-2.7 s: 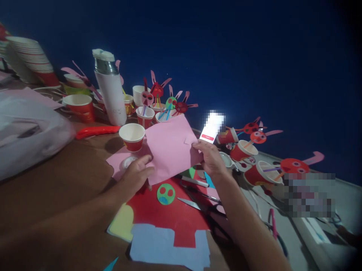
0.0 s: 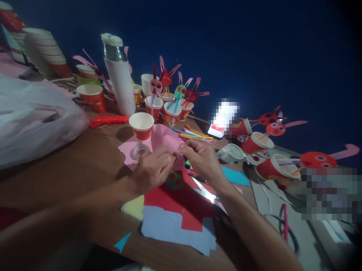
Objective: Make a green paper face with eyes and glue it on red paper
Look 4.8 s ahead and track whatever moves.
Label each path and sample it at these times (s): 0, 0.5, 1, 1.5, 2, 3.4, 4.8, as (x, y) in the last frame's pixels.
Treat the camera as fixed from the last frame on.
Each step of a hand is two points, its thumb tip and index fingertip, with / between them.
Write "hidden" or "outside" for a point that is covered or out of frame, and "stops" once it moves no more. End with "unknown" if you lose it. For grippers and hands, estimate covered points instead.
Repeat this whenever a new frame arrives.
pink paper sheet: (168, 142) (168, 141) (168, 141) (173, 143) (170, 139) (171, 139) (180, 137)
left hand: (172, 160)/(174, 165) (173, 160)/(175, 165) (177, 159)/(179, 156) (174, 157)/(177, 159) (175, 153)/(177, 155) (174, 156)/(179, 158) (172, 158)/(177, 161)
right hand: (182, 146)/(186, 157) (183, 145)/(184, 156) (182, 145)/(185, 156) (183, 141)/(186, 155) (184, 149)/(188, 157) (182, 146)/(182, 151) (185, 145)/(189, 153)

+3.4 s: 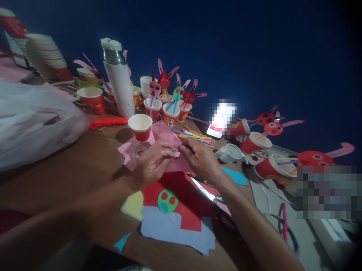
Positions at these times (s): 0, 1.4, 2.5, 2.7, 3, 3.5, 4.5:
pink paper sheet: (170, 140) (178, 138) stops
small pink and blue paper strip: hidden (177, 154) (174, 151) (173, 150) (170, 153) (169, 157) (169, 160)
left hand: (172, 157)/(176, 159) (170, 158)/(175, 161) (164, 158)/(170, 155) (167, 156)/(171, 151) (170, 152)/(168, 156) (167, 155)/(171, 156) (168, 159)/(169, 162)
right hand: (180, 147)/(180, 151) (183, 145)/(187, 153) (175, 151)/(177, 159) (173, 152)/(174, 161) (172, 154)/(173, 161) (172, 155)/(172, 163) (174, 161)/(171, 168)

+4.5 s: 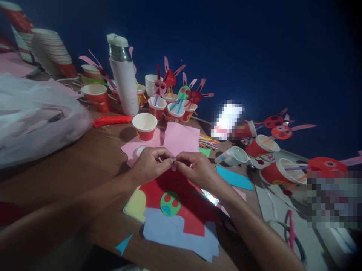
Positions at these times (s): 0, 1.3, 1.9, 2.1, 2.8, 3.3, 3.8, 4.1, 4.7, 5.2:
small pink and blue paper strip: (174, 161) (174, 159) (173, 160) (173, 160) (173, 160) (172, 160) (172, 156) (173, 157) (173, 156) (180, 152)
left hand: (172, 160)/(174, 163) (176, 160)/(172, 158) (173, 160)/(173, 159) (174, 161)/(172, 160) (174, 161)/(172, 160) (172, 162)/(172, 161) (172, 155)/(172, 155) stops
right hand: (178, 163)/(176, 170) (180, 162)/(178, 168) (179, 162)/(177, 167) (178, 163)/(176, 167) (178, 163)/(177, 168) (178, 163)/(176, 168) (180, 158)/(173, 161) (177, 158)/(176, 164) (179, 154)/(178, 160) (183, 149)/(186, 157)

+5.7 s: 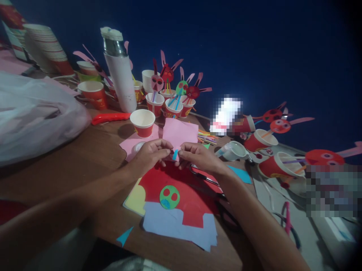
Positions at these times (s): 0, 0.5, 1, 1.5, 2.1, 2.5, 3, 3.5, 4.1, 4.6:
left hand: (173, 151)/(171, 150) (174, 154)/(171, 158) (172, 149)/(171, 153) (173, 152)/(171, 156) (173, 151)/(171, 154) (173, 153)/(172, 157) stops
right hand: (177, 152)/(181, 159) (175, 159)/(178, 166) (177, 156)/(178, 160) (177, 156)/(178, 160) (173, 155)/(174, 157) stops

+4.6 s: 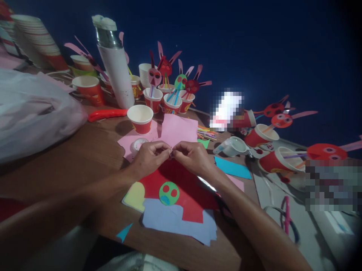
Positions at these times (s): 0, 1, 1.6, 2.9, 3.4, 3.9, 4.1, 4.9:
small pink and blue paper strip: (171, 152) (172, 149) (173, 147) (134, 187) (121, 184) (125, 184) stops
left hand: (169, 151)/(171, 154) (171, 146)/(169, 147) (168, 143)/(167, 145) (154, 125)/(155, 133) (151, 124)/(153, 132) (156, 129)/(157, 138) (168, 144)/(165, 153) (162, 145)/(165, 145)
right hand: (175, 152)/(173, 155) (179, 146)/(178, 152) (178, 148)/(179, 152) (144, 186)/(145, 186) (132, 176)/(137, 177) (163, 168)/(157, 167) (197, 168)/(198, 176) (216, 195)/(209, 178)

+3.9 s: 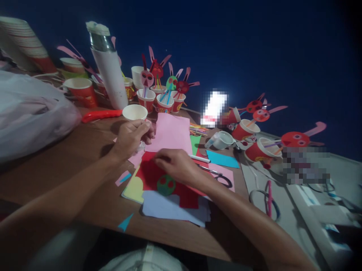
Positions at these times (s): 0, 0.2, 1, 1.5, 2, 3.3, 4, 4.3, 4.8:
pink paper sheet: (171, 134) (171, 134) (171, 134) (174, 134) (174, 138) (175, 139) (175, 141) (175, 142) (179, 148)
black-handled scissors: (218, 179) (218, 179) (208, 180) (208, 180) (207, 184) (208, 184) (215, 183) (235, 164) (195, 171)
left hand: (151, 125)/(153, 133) (163, 138)/(161, 147) (157, 140)/(161, 141) (159, 136)/(157, 131) (160, 142)/(160, 129) (160, 136)/(153, 137) (162, 140)/(154, 141) (163, 141)/(154, 142) (170, 150)/(161, 151)
right hand: (159, 160)/(154, 160) (190, 159)/(192, 166) (209, 183)/(202, 169) (215, 191)/(212, 181) (214, 191)/(211, 185) (219, 186)/(211, 178) (230, 191)/(214, 179) (242, 186)/(215, 164) (190, 185)/(187, 162)

